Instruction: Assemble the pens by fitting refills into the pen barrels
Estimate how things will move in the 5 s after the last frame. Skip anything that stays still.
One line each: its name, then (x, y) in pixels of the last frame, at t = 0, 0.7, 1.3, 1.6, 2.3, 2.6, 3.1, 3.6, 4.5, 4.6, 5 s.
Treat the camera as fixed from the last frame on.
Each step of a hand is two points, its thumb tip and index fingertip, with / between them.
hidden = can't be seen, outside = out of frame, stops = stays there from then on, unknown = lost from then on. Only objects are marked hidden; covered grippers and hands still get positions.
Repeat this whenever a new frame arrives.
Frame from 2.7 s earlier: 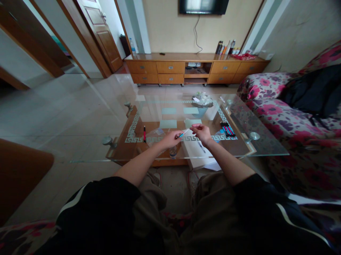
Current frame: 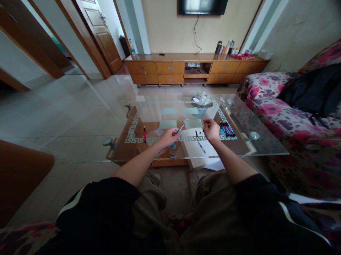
black pen grip sleeve: (197, 134) (197, 134) (196, 133) (196, 132) (192, 127) (193, 127) (190, 129) (185, 132) (185, 134) stops
right hand: (206, 124)/(203, 122) (199, 132)/(197, 128) (195, 135)/(196, 130) (194, 131)/(195, 130) (196, 123)/(196, 125) (195, 122)/(196, 125) (192, 125)/(193, 127) (188, 130)/(188, 130) (187, 132)/(188, 137) (186, 134)/(188, 134) (186, 134)/(188, 137)

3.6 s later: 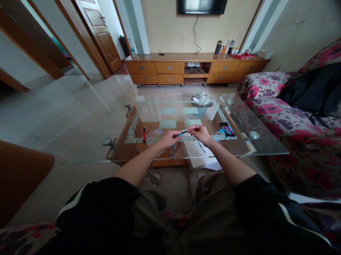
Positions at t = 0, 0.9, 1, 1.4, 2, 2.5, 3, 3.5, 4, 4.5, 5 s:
short black pen collar: hidden (204, 129) (204, 129) (204, 129) (204, 129) (204, 129) (204, 129) (204, 130) (203, 125) (196, 126) (193, 128)
right hand: (187, 130)/(188, 130) (186, 132)/(188, 137) (186, 134)/(187, 134) (186, 134)/(188, 137) (185, 134)/(188, 139) (185, 134)/(189, 139) (185, 134)/(187, 137) (206, 129)/(204, 124) (204, 125)/(204, 124) (197, 125)/(197, 124) (194, 128)/(196, 127)

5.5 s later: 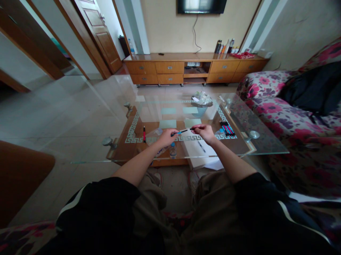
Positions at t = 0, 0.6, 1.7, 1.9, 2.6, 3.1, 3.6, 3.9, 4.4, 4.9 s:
small black pen tip: (200, 132) (200, 132) (200, 132) (200, 132) (200, 132) (200, 132) (200, 132) (200, 131) (197, 129) (189, 131)
right hand: (193, 130)/(193, 128) (193, 130)/(192, 128) (190, 131)/(191, 130) (188, 132)/(189, 131) (187, 135)/(188, 131) (185, 136)/(185, 133) (206, 124)/(204, 124) (200, 131)/(200, 130) (197, 129)/(197, 129) (188, 132)/(189, 131)

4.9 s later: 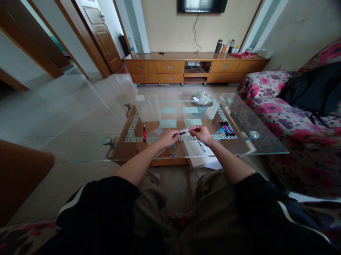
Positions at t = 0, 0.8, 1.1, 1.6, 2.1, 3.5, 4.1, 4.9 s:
right hand: (189, 132)/(189, 131) (188, 132)/(188, 131) (187, 135)/(187, 132) (186, 135)/(187, 135) (187, 130)/(188, 139) stops

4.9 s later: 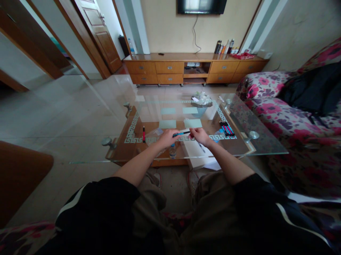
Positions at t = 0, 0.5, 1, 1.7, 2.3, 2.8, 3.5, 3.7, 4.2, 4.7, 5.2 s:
blue pen barrel: (181, 134) (182, 134) (182, 132) (178, 128) (180, 130) (179, 130) (179, 128) (181, 130) (182, 130) (213, 128) (224, 129)
left hand: (181, 136)/(182, 135) (180, 138)/(182, 137) (181, 137)/(182, 136) (181, 129)/(180, 130) (183, 129)/(182, 131) (183, 130)/(181, 131) (181, 130)/(181, 130) (182, 131)/(184, 130) (183, 132)/(184, 132) (180, 133)/(180, 131) (178, 134)/(179, 132)
right hand: (190, 128)/(189, 137) (189, 128)/(189, 137) (191, 125)/(189, 134) (184, 134)/(186, 132) (183, 143)/(183, 133) (182, 142)/(183, 137) (180, 139)/(181, 133) (182, 133)/(183, 136) (184, 133)/(184, 134) (214, 129)/(214, 129) (224, 131)/(224, 132)

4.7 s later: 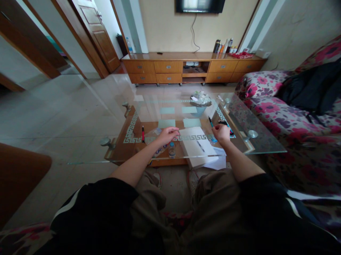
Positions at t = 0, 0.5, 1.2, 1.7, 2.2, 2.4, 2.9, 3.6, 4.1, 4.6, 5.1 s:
blue pen barrel: (213, 127) (223, 128) stops
red and black pen: (143, 134) (143, 134) hidden hidden (174, 131) (178, 133) (178, 132) (178, 133) (179, 135) stops
left hand: (179, 133)/(179, 130) (178, 134)/(179, 131) (153, 131)/(145, 125) (150, 133)/(145, 127) (171, 133)/(175, 129) (176, 134)/(182, 131) (178, 134)/(180, 134) (178, 135)/(181, 133) (178, 136)/(180, 136) stops
right hand: (214, 128)/(214, 129) (223, 130)/(223, 131) (200, 132)/(201, 133) (200, 131)/(200, 132) (191, 132)/(192, 131) (187, 135)/(188, 130) (187, 131)/(188, 132) (187, 132)/(188, 135) (185, 133)/(186, 140) stops

